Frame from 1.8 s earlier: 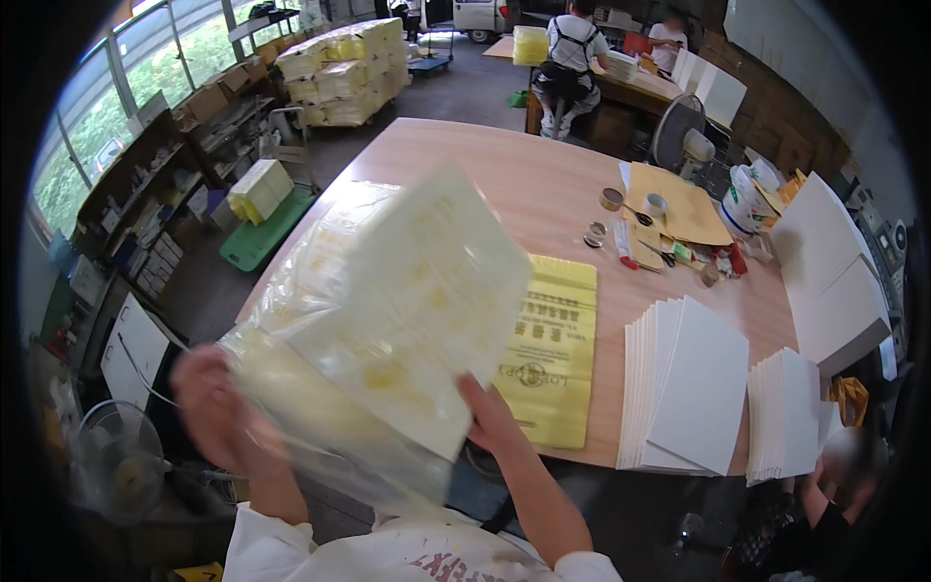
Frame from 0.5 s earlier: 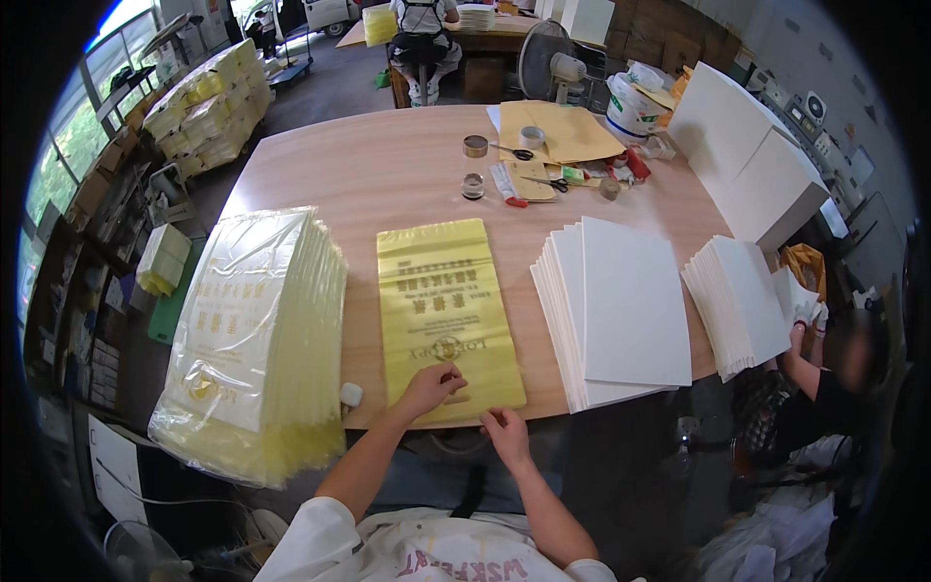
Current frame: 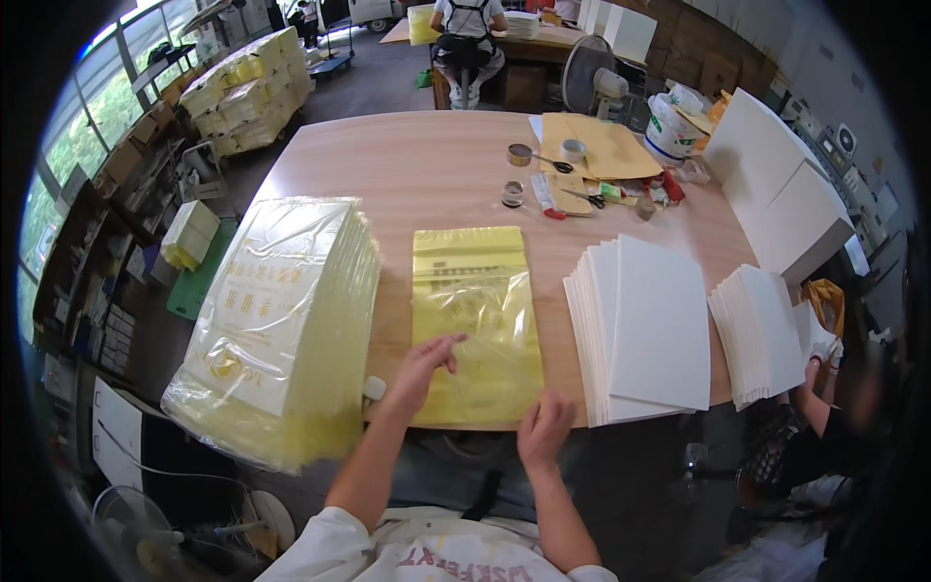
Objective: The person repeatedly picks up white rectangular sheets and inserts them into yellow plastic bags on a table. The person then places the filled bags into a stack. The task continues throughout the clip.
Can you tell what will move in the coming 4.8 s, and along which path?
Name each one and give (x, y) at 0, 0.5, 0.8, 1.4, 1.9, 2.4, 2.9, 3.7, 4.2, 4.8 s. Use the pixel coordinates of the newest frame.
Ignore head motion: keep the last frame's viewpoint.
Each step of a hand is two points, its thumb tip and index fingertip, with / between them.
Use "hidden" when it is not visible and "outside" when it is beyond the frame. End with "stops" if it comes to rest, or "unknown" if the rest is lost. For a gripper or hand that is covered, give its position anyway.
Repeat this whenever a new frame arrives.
yellow printed plastic bag: (477, 346) (537, 400) (493, 337) (504, 319) (488, 322) (467, 317) (449, 310) (485, 404) (484, 408) (258, 294)
white rectangular sheets: (659, 320) (659, 320) (659, 320) (657, 335) (565, 399) (538, 393) (491, 403) (484, 411) (486, 411) (266, 296)
left hand: (452, 344)/(466, 342) (590, 546)/(600, 538) (510, 383)/(508, 375) (578, 373)/(591, 384) (535, 422)/(529, 397) (515, 408)/(520, 408) (435, 364)/(448, 385) (448, 438)/(456, 414) (445, 495)/(458, 468) (265, 409)/(258, 382)
right hand: (536, 402)/(539, 397) (502, 338)/(504, 314) (519, 432)/(519, 420) (622, 404)/(627, 401) (562, 452)/(596, 420) (544, 441)/(547, 414) (510, 431)/(490, 425) (540, 448)/(539, 436) (558, 491)/(553, 484) (290, 332)/(295, 344)

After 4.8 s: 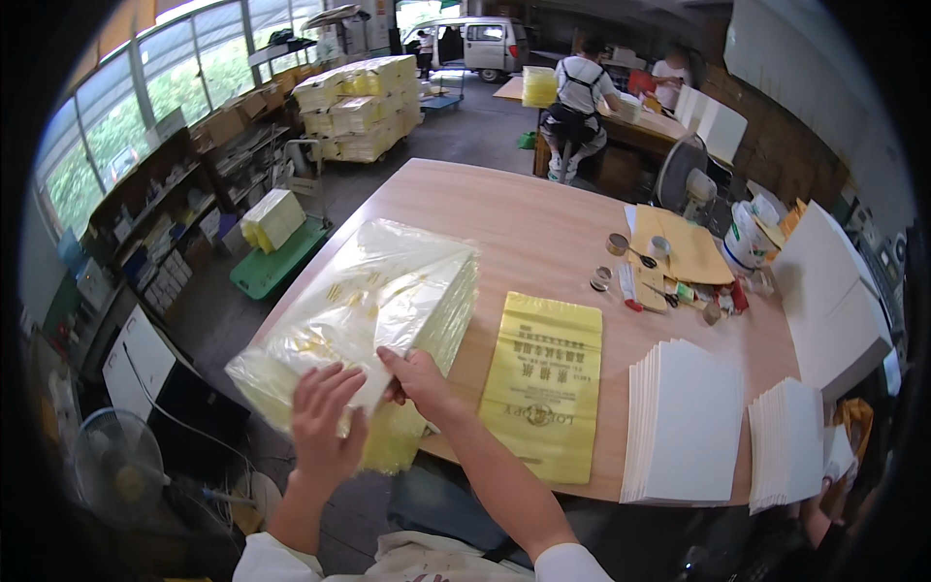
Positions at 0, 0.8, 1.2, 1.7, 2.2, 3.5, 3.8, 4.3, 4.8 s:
yellow printed plastic bag: (544, 383) (544, 383) (556, 393) (545, 396) (604, 445) (557, 387) (554, 380) (538, 351) (533, 357)
white rectangular sheets: (694, 419) (694, 419) (694, 419) (694, 419) (694, 419) (610, 475) (597, 434) (609, 475) (513, 451)
left hand: (351, 414)/(353, 388) (529, 459)/(530, 451) (538, 434)/(535, 438) (559, 435)/(564, 442) outside (576, 460)/(576, 461) (585, 471)/(566, 460) (499, 362)/(527, 379) (523, 442)/(526, 442)
right hand: (383, 351)/(382, 363) (538, 507)/(535, 505) (536, 456)/(535, 455) (544, 475)/(554, 454) (547, 419)/(550, 407) (646, 529)/(636, 524) (529, 504)/(582, 474) (606, 512)/(600, 491) (519, 474)/(498, 469)

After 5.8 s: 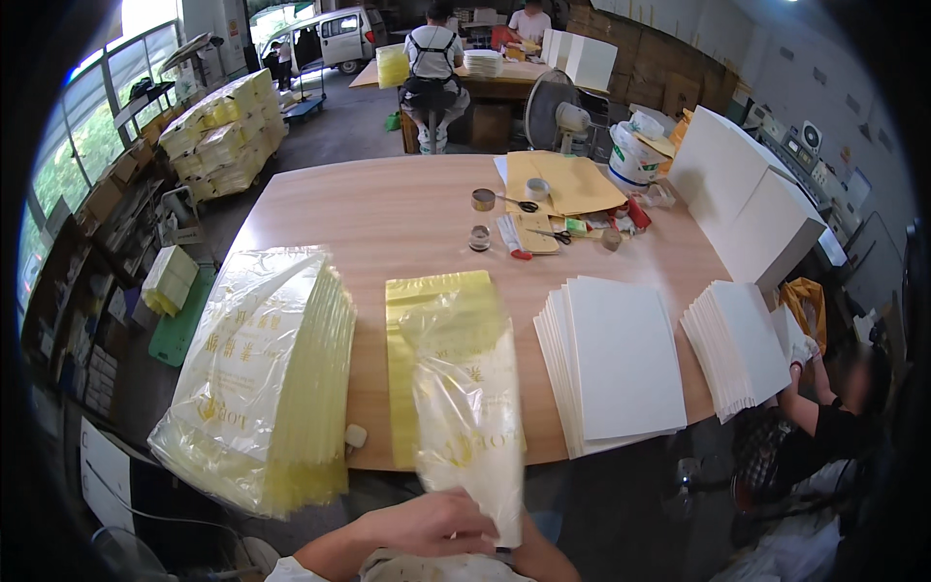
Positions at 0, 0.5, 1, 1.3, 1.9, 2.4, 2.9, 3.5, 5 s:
yellow printed plastic bag: (465, 407) (454, 449) (468, 462) (481, 457) (251, 343) (245, 349) stops
white rectangular sheets: (473, 444) (454, 455) (468, 465) (480, 461) (255, 345) (248, 352) stops
yellow printed plastic bag: (407, 356) (407, 356) (407, 356) (407, 356) (407, 356) (407, 356) (407, 356) (454, 385) (445, 369)
white rectangular sheets: (626, 356) (626, 356) (626, 356) (626, 356) (626, 356) (626, 356) (626, 356) (626, 356) (564, 424)
left hand: (489, 547)/(491, 543) (493, 533)/(488, 529) (402, 554)/(397, 512) (422, 542)/(432, 515) (263, 460)/(251, 432) (273, 450)/(262, 430) (466, 435)/(459, 431) (432, 386)/(448, 385) (524, 414)/(533, 423)
right hand: (460, 471)/(449, 463) (504, 516)/(511, 487) (509, 555)/(506, 541) (543, 539)/(545, 528) (272, 381)/(280, 391) (489, 498)/(488, 494) (463, 485)/(460, 480) (504, 440)/(519, 435) (601, 471)/(608, 464)

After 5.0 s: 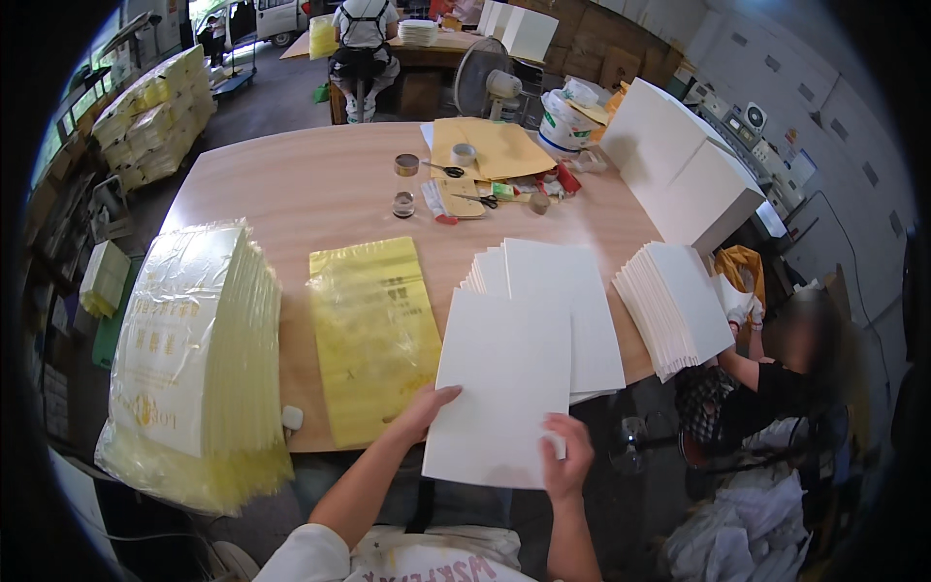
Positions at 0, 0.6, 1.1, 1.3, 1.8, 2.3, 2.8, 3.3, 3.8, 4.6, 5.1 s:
yellow printed plastic bag: (371, 338) (356, 339) (333, 318) (332, 328) (392, 421) (398, 432) (390, 417) (166, 329) (173, 336) stops
white rectangular sheets: (500, 388) (433, 391) (394, 490) (391, 417) (395, 428) (400, 436) (392, 419) (172, 331) (176, 339) stops
yellow printed plastic bag: hidden hidden (340, 330) (340, 330) (340, 330) (340, 330) (340, 330) (340, 330) (340, 330) (381, 339) (375, 321)
left hand: (458, 381)/(469, 389) (424, 411)/(423, 413) (269, 343)/(304, 366) (356, 402)/(363, 409) (418, 488)/(412, 480) (351, 497)/(329, 454) (330, 488)/(341, 461) (203, 433)/(182, 400) (211, 429)/(196, 406) (392, 385)/(393, 390) (389, 376)/(395, 367)
right hand: (543, 435)/(550, 427) (444, 455)/(479, 413) (467, 510)/(431, 487) (413, 442)/(395, 441) (472, 478)/(473, 465) (467, 499)/(459, 483) (449, 457)/(432, 458) (197, 366)/(207, 381) (346, 447)/(342, 445) (406, 422)/(406, 421) (408, 410)/(410, 397)

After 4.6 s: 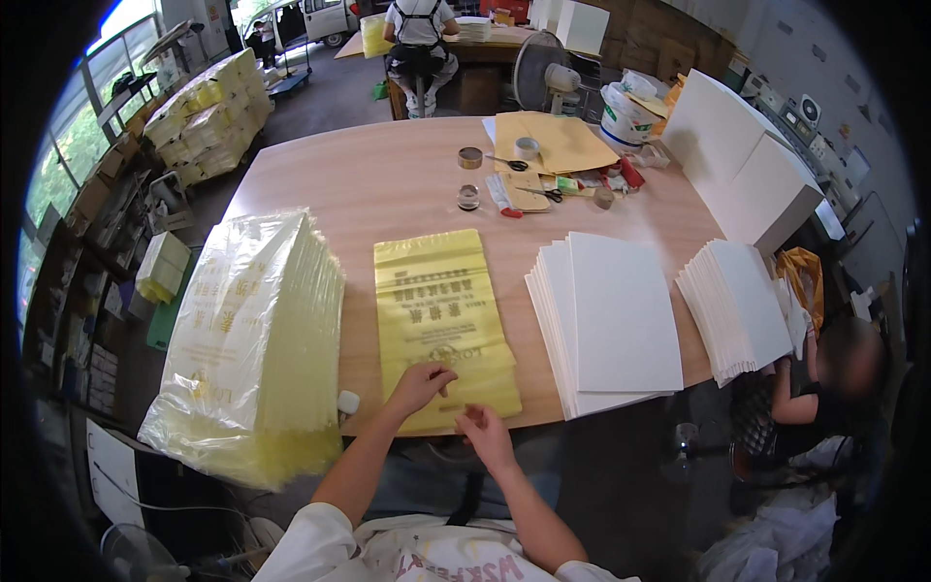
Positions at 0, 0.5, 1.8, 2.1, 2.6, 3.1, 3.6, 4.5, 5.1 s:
yellow printed plastic bag: (444, 329) (439, 310) (450, 334) (441, 332) (419, 330) (375, 309) (399, 322) (451, 404) (466, 421)
white rectangular sheets: (624, 313) (624, 313) (630, 312) (559, 399) (490, 382) (516, 411) (446, 425) (455, 412) (470, 426)
left hand: (452, 376)/(452, 380) (449, 366)/(455, 357) (514, 411)/(511, 422) (515, 380)/(523, 388) (492, 406)/(482, 400) (346, 323)/(390, 333) (440, 420)/(443, 420) (490, 485)/(477, 479) (401, 511)/(387, 468)
right hand: (463, 412)/(463, 412) (466, 400)/(469, 388) (610, 368)/(611, 371) (589, 454)/(595, 448) (458, 446)/(493, 407) (537, 463)/(523, 435) (464, 432)/(442, 434) (500, 477)/(515, 449) (518, 515)/(518, 498)

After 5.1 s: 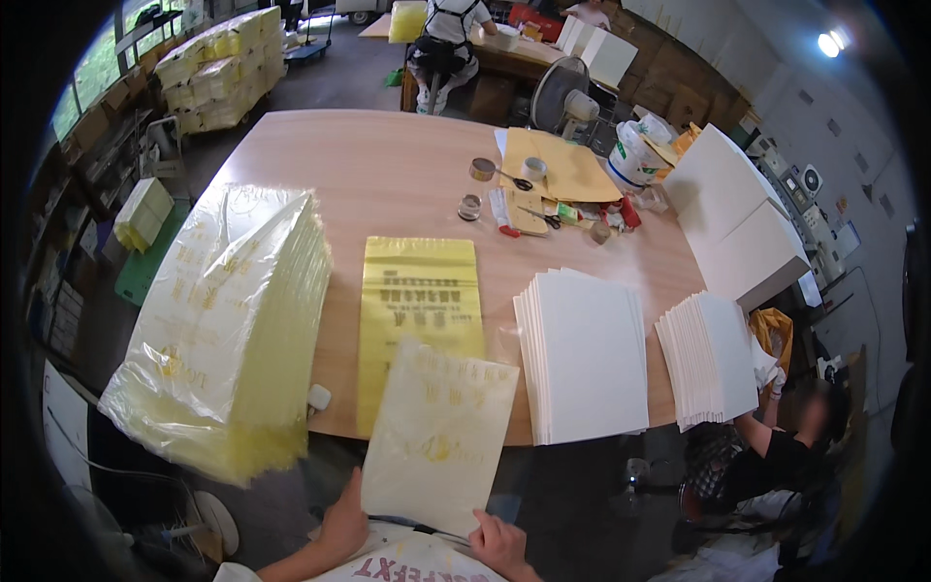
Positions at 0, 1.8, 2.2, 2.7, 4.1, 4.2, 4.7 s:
yellow printed plastic bag: (439, 434) (447, 430) (215, 289) stops
white rectangular sheets: (439, 438) (447, 433) (222, 293) stops
yellow printed plastic bag: (420, 317) (420, 317) (420, 317) (420, 317) (441, 340) (465, 380) (485, 357)
left hand: (360, 514)/(350, 469) (376, 491)/(378, 479) (210, 428)/(185, 391) (238, 422)/(233, 388) (447, 387)/(451, 387) (489, 457)/(501, 445) (486, 444)/(490, 433)
right hand: (477, 530)/(479, 514) (500, 491)/(477, 488) (223, 344)/(224, 354) (418, 460)/(417, 458) (437, 412)/(440, 399) (434, 403)/(437, 385) (456, 440)/(457, 415)

